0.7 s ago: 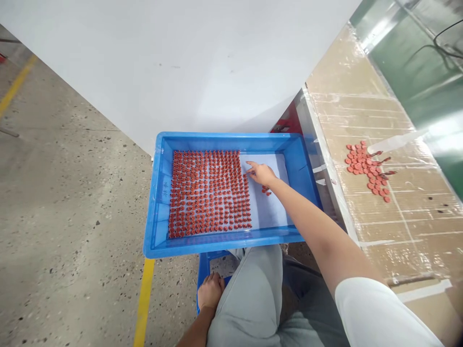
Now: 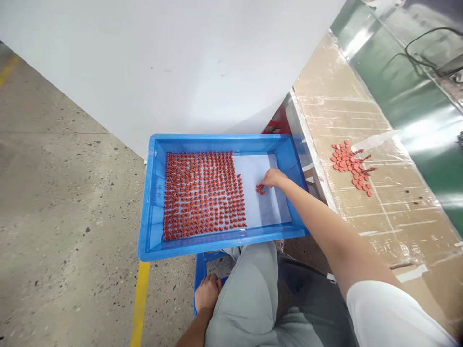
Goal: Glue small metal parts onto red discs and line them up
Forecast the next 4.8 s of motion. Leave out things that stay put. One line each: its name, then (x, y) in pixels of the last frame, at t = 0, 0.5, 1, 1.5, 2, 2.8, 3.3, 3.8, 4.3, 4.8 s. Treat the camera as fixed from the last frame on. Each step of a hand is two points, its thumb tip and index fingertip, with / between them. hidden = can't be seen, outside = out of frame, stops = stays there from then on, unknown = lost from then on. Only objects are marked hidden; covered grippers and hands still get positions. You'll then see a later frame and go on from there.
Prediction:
red disc with metal part: (260, 185) (259, 180) (249, 173) (245, 172) (242, 171) (241, 170) (238, 173) stops
red disc with metal part: (258, 188) (258, 188) (258, 188) (258, 188) (258, 188) (258, 188) (258, 187) (256, 182) (247, 170) (245, 168)
right hand: (260, 185)/(265, 185) (258, 179)/(259, 176) (250, 177)/(249, 170) (247, 175)/(244, 170) (243, 173)/(241, 168) (243, 173)/(240, 168) (256, 187)/(260, 182) (258, 186)/(256, 184) (249, 173)/(246, 168) (246, 170)/(243, 164)

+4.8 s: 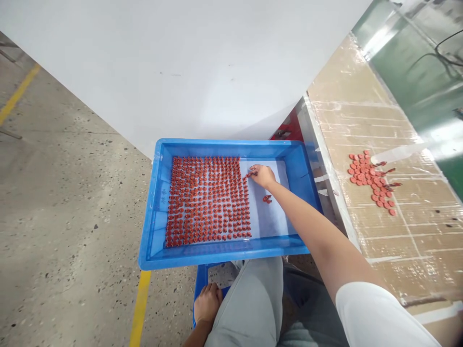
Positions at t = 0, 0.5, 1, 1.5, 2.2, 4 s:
red disc with metal part: (269, 197) (269, 197) (269, 197) (269, 197) (279, 199) (257, 171)
right hand: (252, 176)/(249, 170) (250, 176)/(248, 171) (248, 175)/(247, 171) (257, 173)/(256, 171) (278, 203)/(277, 199) (257, 175)/(254, 168)

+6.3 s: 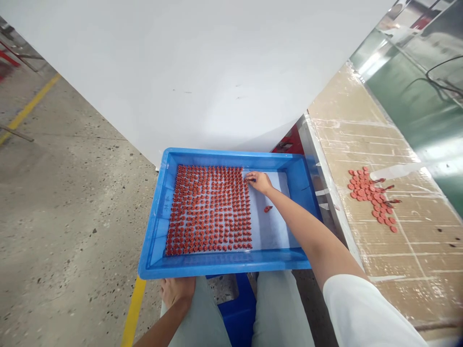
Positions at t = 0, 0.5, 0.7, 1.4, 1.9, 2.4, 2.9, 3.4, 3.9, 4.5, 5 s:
red disc with metal part: (269, 208) (269, 208) (269, 211) (269, 210) (278, 210) (280, 209) (280, 209) (275, 207) (281, 205) (273, 202) (262, 181)
right hand: (250, 182)/(246, 176) (273, 206)/(267, 197) (276, 213)/(269, 203) (263, 214)/(267, 213) (275, 214)/(276, 212) (277, 208)/(278, 208) (280, 211)/(276, 206) (273, 206)/(276, 204) (279, 207)/(278, 204) (272, 204)/(273, 201) (263, 185)/(260, 179)

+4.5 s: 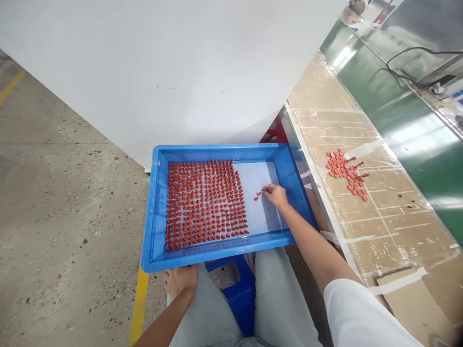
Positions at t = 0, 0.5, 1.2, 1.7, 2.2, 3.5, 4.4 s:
red disc with metal part: (264, 190) (253, 172) (240, 166) (239, 166) (236, 169) stops
red disc with metal part: (258, 194) (258, 194) (258, 194) (258, 194) (258, 194) (257, 176) (244, 166)
right hand: (263, 192)/(264, 189) (253, 175)/(251, 170) (243, 169)/(237, 166) (241, 170)/(235, 166) (249, 169)/(245, 167) (256, 178)/(255, 175) (243, 169)/(242, 164)

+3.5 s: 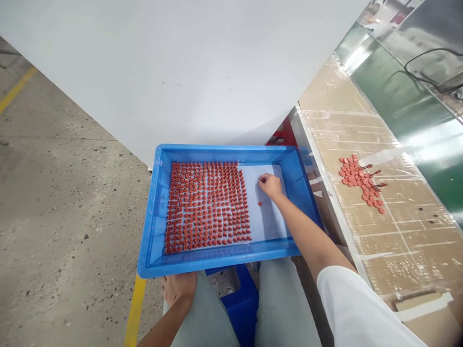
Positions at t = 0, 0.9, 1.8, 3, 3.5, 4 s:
red disc with metal part: (262, 179) (249, 168) (245, 167) (240, 167) (240, 167) hidden
red disc with metal part: (260, 203) (260, 203) (260, 203) (260, 201) (258, 179) (248, 167)
right hand: (261, 182)/(260, 179) (248, 172)/(247, 167) (244, 169)/(242, 166) (259, 203)/(258, 200) (256, 182)/(255, 179) (247, 169)/(246, 165)

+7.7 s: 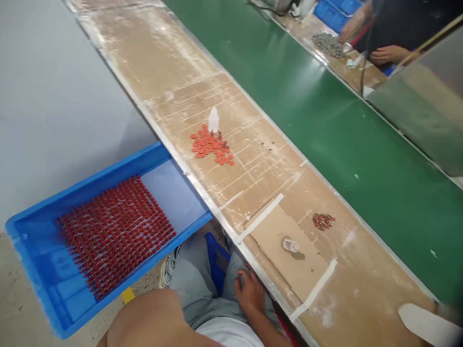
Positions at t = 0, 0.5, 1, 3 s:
right hand: (241, 279)/(237, 273) (252, 310)/(251, 302) outside unknown

